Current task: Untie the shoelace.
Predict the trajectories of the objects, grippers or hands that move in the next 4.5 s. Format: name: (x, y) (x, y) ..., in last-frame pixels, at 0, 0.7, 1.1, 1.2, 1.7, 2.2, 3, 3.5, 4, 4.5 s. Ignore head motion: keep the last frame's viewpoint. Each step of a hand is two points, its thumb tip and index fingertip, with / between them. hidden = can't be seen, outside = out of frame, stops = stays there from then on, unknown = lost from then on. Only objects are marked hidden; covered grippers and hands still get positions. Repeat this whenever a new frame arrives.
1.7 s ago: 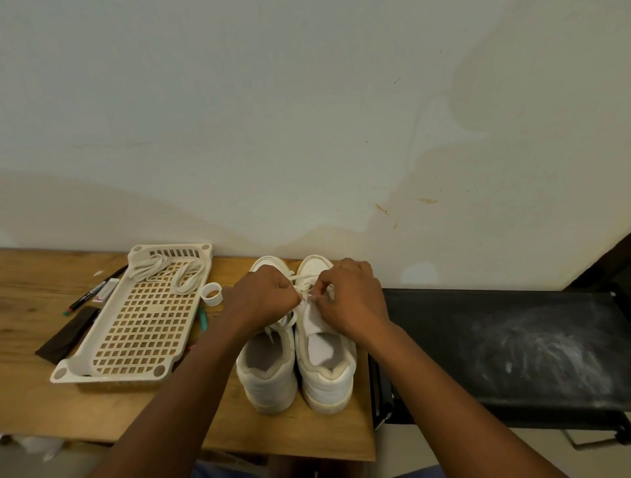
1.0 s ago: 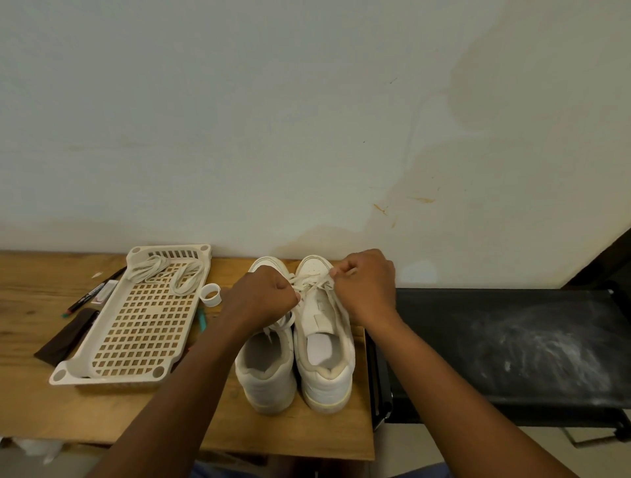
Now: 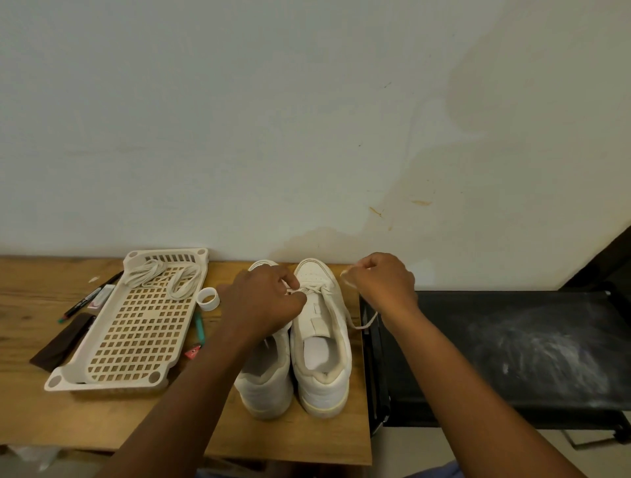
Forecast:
white shoelace: (321, 290) (327, 294) (317, 287) (325, 291) (317, 289) (313, 289) (299, 283) (305, 288) (302, 289) (299, 291)
left hand: (300, 290)/(297, 289) (324, 296)/(314, 290) (299, 274)/(302, 263) (318, 283)/(318, 272) (303, 274)/(306, 262) (296, 265)/(299, 247) (210, 251)/(204, 247) (276, 268)/(255, 247) (295, 290)/(279, 307) (292, 288)/(286, 301)
right hand: (353, 269)/(358, 273) (342, 303)/(340, 299) (343, 303)/(340, 297) (343, 303)/(340, 298) (344, 302)/(339, 296) (345, 300)/(339, 297) (344, 302)/(338, 296) (331, 294)/(331, 290) (313, 284)/(312, 289) (310, 291)/(309, 294)

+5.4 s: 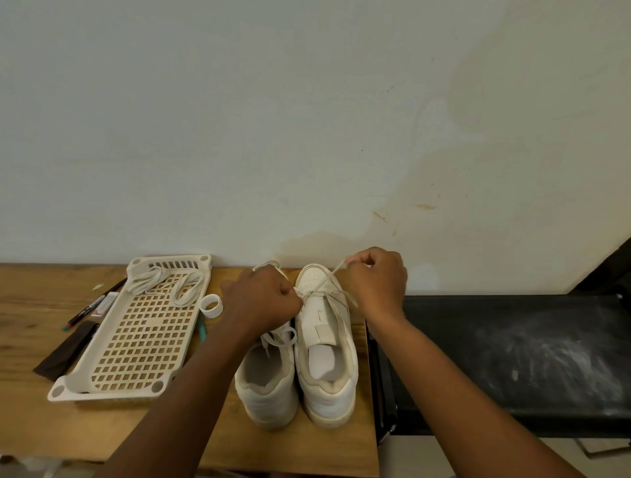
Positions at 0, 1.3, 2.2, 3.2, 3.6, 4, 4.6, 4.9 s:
white shoelace: (321, 287) (337, 295) (330, 297) (326, 294) (320, 289) (325, 294) (325, 291) (322, 288)
left hand: (296, 293)/(288, 302) (307, 294)/(307, 288) (331, 305)/(318, 298) (320, 284)/(314, 286) (287, 270)/(293, 272) (322, 290)/(317, 284) (316, 266)/(315, 271) (300, 261)/(304, 263)
right hand: (354, 262)/(346, 262) (370, 260)/(367, 268) (345, 305)/(343, 301) (343, 303)/(343, 296) (346, 304)/(344, 300) (341, 302)/(342, 297) (342, 304)/(343, 298) (347, 304)/(345, 300)

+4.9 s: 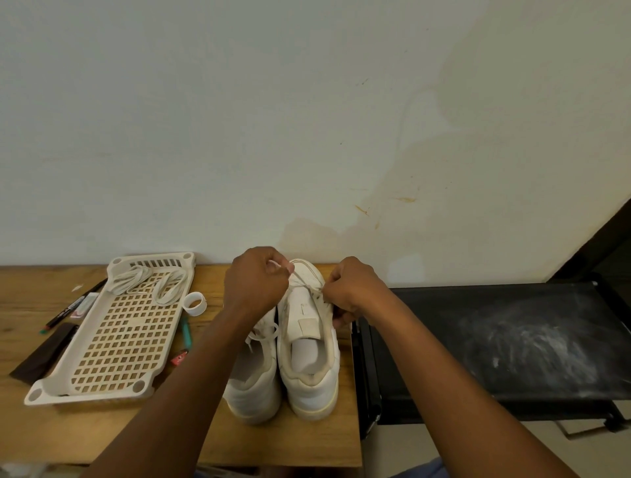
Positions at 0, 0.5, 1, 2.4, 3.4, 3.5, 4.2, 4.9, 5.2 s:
white shoelace: (304, 283) (293, 276) (296, 279) (310, 289) (300, 289) (294, 285) (289, 288) (282, 287) (283, 288)
left hand: (281, 256)/(286, 259) (304, 274)/(293, 264) (234, 224)/(250, 232) (299, 284)/(296, 285) (284, 276)/(286, 279) (297, 283)/(291, 282) (277, 269)/(270, 270) (297, 292)/(292, 265) (298, 295)/(298, 271)
right hand: (330, 298)/(328, 294) (328, 299)/(328, 294) (330, 298)/(329, 295) (327, 299)/(320, 282) (330, 297)/(316, 288) (329, 296)/(315, 288) (328, 295)/(318, 292) (300, 290)/(289, 282) (299, 286)/(291, 287)

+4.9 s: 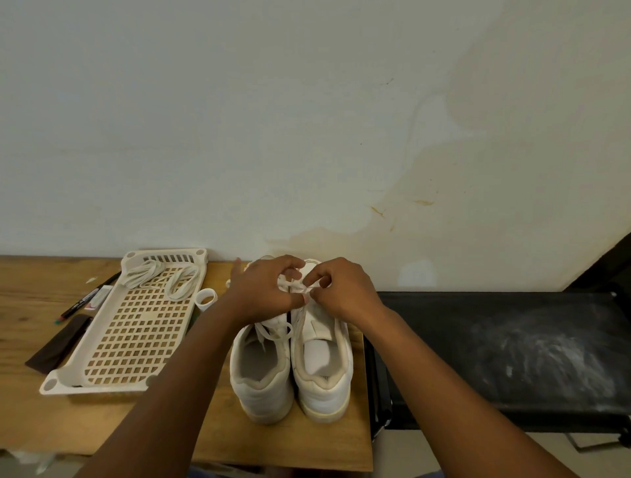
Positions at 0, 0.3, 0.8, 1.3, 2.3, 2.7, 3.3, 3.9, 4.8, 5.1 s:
white shoelace: (296, 287) (297, 288) (304, 265) (305, 278) (312, 279) (303, 287) (312, 277) (311, 270) (329, 271) (320, 251)
left hand: (311, 293)/(306, 265) (313, 295)/(312, 271) (322, 287)/(318, 273) (317, 290)/(313, 280) (296, 278)/(295, 282) (315, 294)/(310, 275) (314, 297)/(309, 277) (307, 295)/(307, 281) (328, 278)/(322, 278) (307, 284)/(309, 259)
right hand: (314, 290)/(302, 282) (313, 286)/(305, 287) (322, 237)/(315, 238) (325, 287)/(328, 290) (330, 273)/(336, 277) (320, 283)/(320, 284) (314, 269)/(323, 265) (326, 263)/(326, 265) (332, 267)/(352, 286) (332, 218)/(325, 245)

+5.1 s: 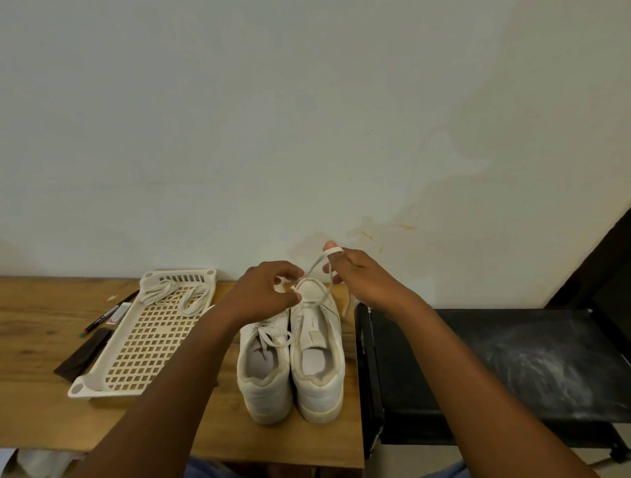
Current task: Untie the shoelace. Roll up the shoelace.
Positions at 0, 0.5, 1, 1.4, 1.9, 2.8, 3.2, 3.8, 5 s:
white shoelace: (315, 268) (327, 257) (302, 262) (305, 271) (322, 272) (312, 286) (308, 284) (333, 255) (343, 248)
left hand: (304, 296)/(307, 275) (324, 258)/(320, 250) (270, 252)/(271, 265) (221, 296)/(215, 276) (284, 260)/(279, 283) (283, 255)/(290, 242) (285, 261)/(291, 266) (303, 276)/(306, 285) (315, 276)/(312, 301)
right hand: (325, 240)/(321, 263) (320, 248)/(317, 277) (305, 274)/(310, 286) (324, 249)/(336, 275) (326, 246)/(327, 280) (309, 266)/(309, 286) (305, 273)/(304, 291) (327, 245)/(306, 234) (352, 218)/(330, 216)

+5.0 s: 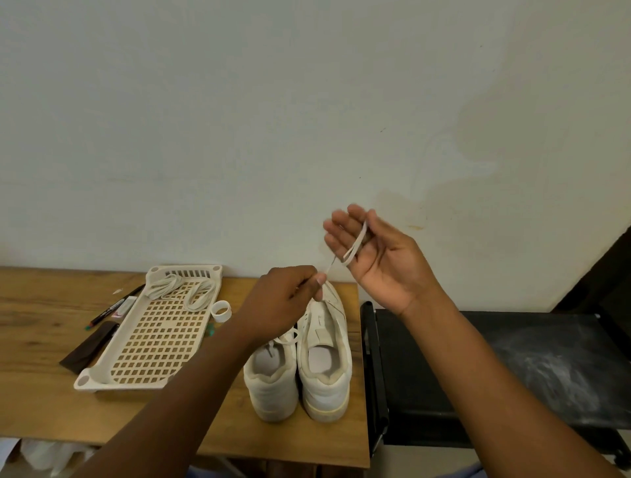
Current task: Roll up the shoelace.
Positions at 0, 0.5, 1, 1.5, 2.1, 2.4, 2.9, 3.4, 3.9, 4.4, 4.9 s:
white shoelace: (354, 246) (325, 286) (349, 244) (337, 260) (322, 285) (323, 278) (339, 251) (313, 286) (325, 274) (327, 278) (329, 283)
left hand: (324, 274)/(321, 299) (302, 261)/(301, 277) (324, 275)/(322, 293) (300, 258)/(301, 277) (313, 271)/(311, 287) (306, 261)/(300, 281) (326, 271)/(325, 291) (313, 267)/(304, 274) (315, 261)/(325, 273) (321, 262)/(325, 278) (321, 258)/(324, 270)
right hand: (363, 216)/(341, 214) (314, 258)/(313, 300) (353, 225)/(327, 225) (343, 223)/(309, 250) (321, 241)/(299, 284) (325, 236)/(317, 287) (346, 232)/(327, 229) (313, 289)/(304, 303) (327, 259)/(327, 285) (325, 248)/(330, 286) (328, 245)/(338, 272)

